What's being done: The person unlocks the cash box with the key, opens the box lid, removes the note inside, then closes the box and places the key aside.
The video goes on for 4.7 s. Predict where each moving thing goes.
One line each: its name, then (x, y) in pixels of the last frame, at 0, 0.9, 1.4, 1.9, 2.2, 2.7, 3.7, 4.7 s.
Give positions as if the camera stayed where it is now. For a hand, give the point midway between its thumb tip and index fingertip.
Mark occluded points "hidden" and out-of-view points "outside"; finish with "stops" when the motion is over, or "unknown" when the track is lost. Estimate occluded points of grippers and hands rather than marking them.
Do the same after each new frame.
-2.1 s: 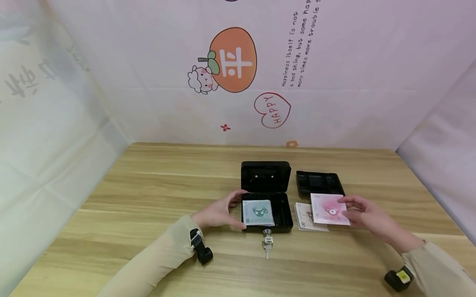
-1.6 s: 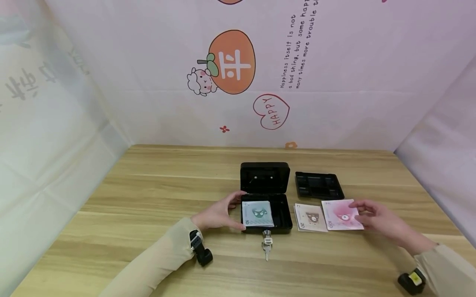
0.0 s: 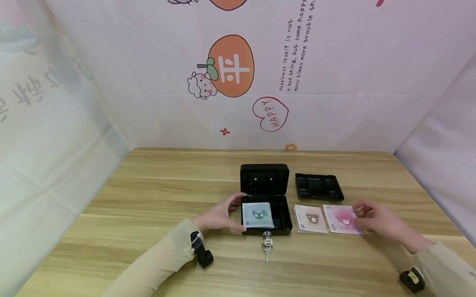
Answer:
right hand: (357, 216) (332, 205) (307, 201) (288, 200) (281, 200) (271, 210) (269, 209) (268, 207)

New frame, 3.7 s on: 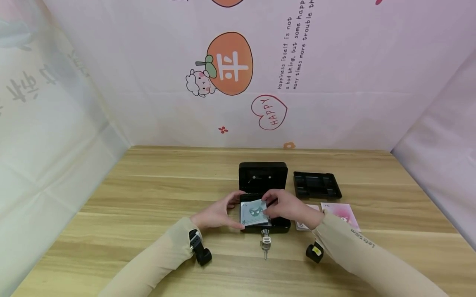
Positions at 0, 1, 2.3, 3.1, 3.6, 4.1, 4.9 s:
stack of green play banknotes: (254, 212) (255, 209) (301, 202) (355, 199) (366, 208) (378, 216) (375, 217)
right hand: (267, 207) (266, 205) (312, 195) (367, 195) unknown

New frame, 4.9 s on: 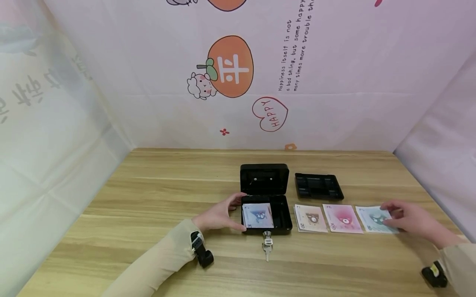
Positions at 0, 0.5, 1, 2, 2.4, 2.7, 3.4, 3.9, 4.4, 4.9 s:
right hand: (387, 216) (388, 209) (367, 197) (299, 200) (284, 202) (274, 205) (267, 214) (266, 213) (267, 209) (268, 205)

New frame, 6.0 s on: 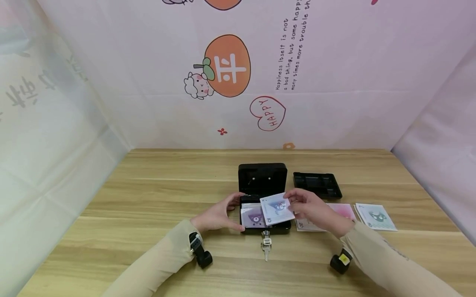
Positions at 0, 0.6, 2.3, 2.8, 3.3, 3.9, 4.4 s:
stack of blue play banknotes: (277, 209) (295, 209) hidden hidden (407, 217) (406, 217) (402, 218)
right hand: (291, 203) (308, 204) unknown

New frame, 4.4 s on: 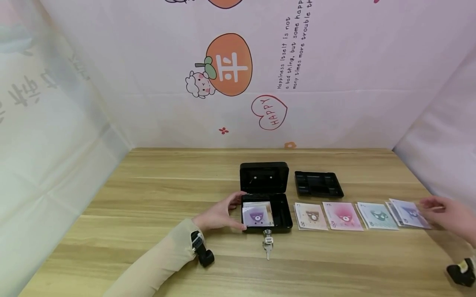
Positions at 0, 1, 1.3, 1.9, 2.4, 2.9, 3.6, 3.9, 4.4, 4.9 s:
right hand: (427, 207) (377, 187) (355, 185) (308, 195) (281, 202) (270, 208) (267, 213) (266, 213) (266, 211) (265, 209)

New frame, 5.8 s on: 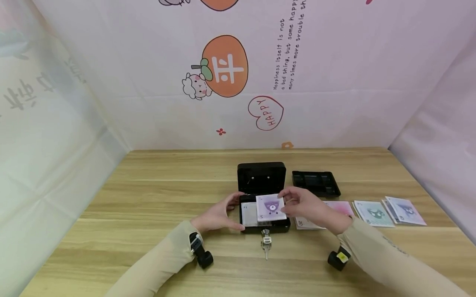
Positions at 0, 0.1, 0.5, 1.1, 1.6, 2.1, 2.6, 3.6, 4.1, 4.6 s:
stack of purple play banknotes: (271, 208) (276, 209) (293, 220) (312, 236) (315, 244) stops
right hand: (283, 204) (289, 207) (305, 216) (325, 231) (328, 240) (328, 245) (326, 246) (319, 222) (298, 212) (281, 206)

